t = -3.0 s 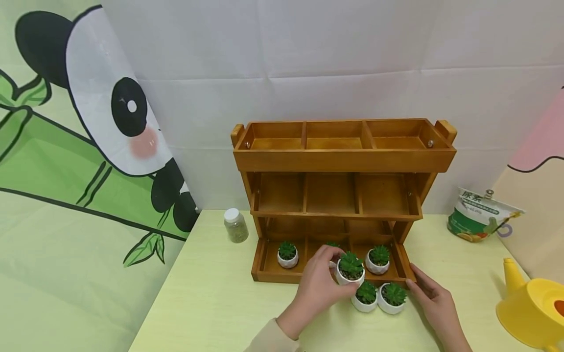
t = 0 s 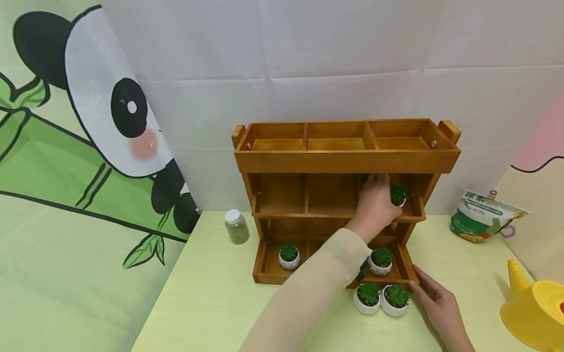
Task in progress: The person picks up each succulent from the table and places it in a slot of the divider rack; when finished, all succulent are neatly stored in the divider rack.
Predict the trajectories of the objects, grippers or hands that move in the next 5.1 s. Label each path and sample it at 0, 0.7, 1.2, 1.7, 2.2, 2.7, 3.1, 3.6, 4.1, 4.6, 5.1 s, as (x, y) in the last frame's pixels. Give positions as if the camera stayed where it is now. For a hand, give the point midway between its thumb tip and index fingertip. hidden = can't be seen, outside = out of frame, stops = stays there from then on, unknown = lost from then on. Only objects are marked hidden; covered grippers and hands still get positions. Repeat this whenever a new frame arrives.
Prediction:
left hand: (386, 186) (389, 193) (390, 196) (385, 203) (379, 224) (371, 257) (364, 277) (357, 291) (360, 296) (361, 300) (361, 301)

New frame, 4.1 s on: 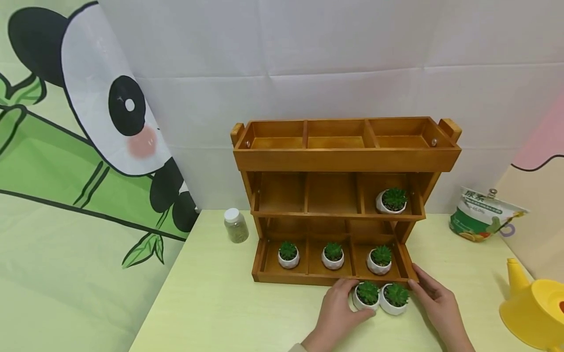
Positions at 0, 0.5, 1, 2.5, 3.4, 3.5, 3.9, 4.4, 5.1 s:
small succulent in white pot: (367, 296) (369, 299) (369, 301) (353, 242) (341, 195) (341, 194) (343, 192) (342, 193) (339, 197)
left hand: (359, 295) (361, 299) (361, 300) (345, 242) (334, 195) stops

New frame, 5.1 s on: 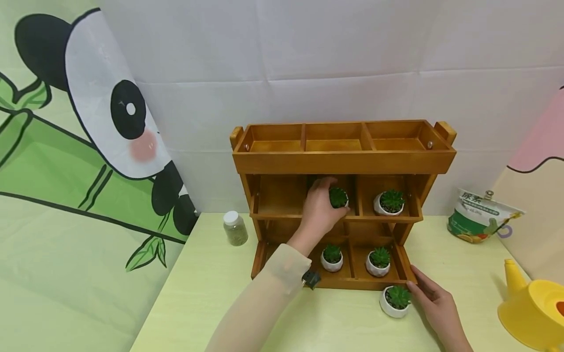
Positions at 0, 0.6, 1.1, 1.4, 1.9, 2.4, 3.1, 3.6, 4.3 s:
left hand: (335, 195) (337, 195) (329, 199) (327, 209) (327, 228) (348, 263) (376, 297) (386, 300) (396, 302)

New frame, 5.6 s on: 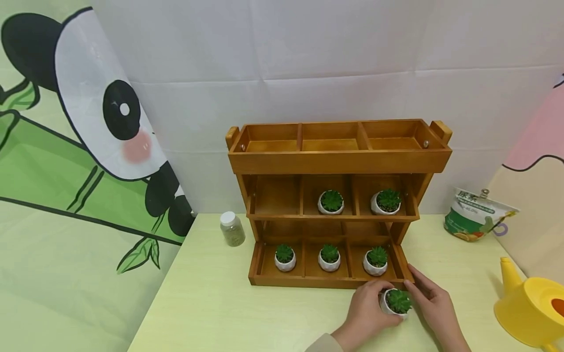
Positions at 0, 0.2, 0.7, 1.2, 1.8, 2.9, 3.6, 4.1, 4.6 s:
small succulent in white pot: (397, 304) (393, 299) (372, 282) (344, 261) (314, 228) (281, 193) (280, 193) (278, 198) (279, 200)
left hand: (391, 302) (388, 299) (367, 280) (338, 260) (307, 228) (275, 193) (275, 189) (276, 192) (277, 194)

